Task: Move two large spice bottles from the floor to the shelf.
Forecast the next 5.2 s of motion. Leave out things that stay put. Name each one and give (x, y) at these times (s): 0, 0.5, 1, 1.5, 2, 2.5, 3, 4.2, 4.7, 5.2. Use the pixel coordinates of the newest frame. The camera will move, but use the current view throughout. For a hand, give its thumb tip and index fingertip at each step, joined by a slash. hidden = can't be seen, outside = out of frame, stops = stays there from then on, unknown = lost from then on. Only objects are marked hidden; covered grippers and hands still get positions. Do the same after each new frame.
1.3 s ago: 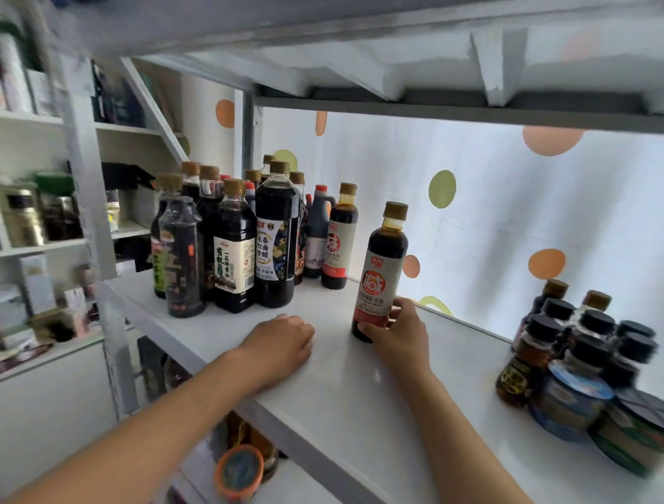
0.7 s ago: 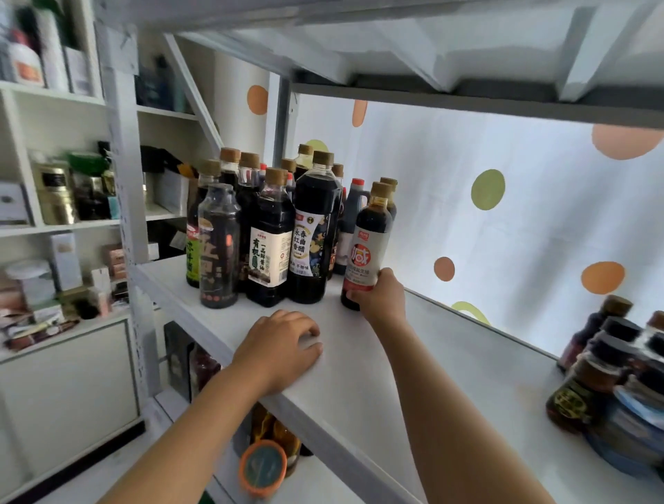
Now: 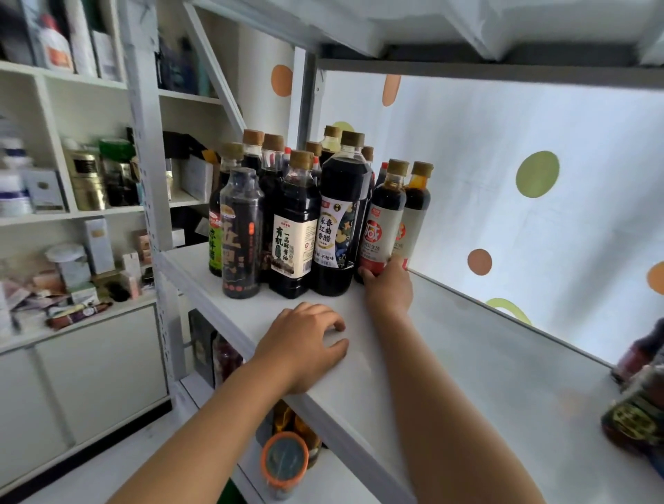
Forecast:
left hand: (351, 332)/(347, 321) (337, 326)/(342, 314) (298, 394)/(305, 362) outside outside outside outside outside outside outside
right hand: (363, 270)/(383, 266) (371, 315)/(368, 303) (330, 420)/(357, 387) outside outside outside outside outside outside outside

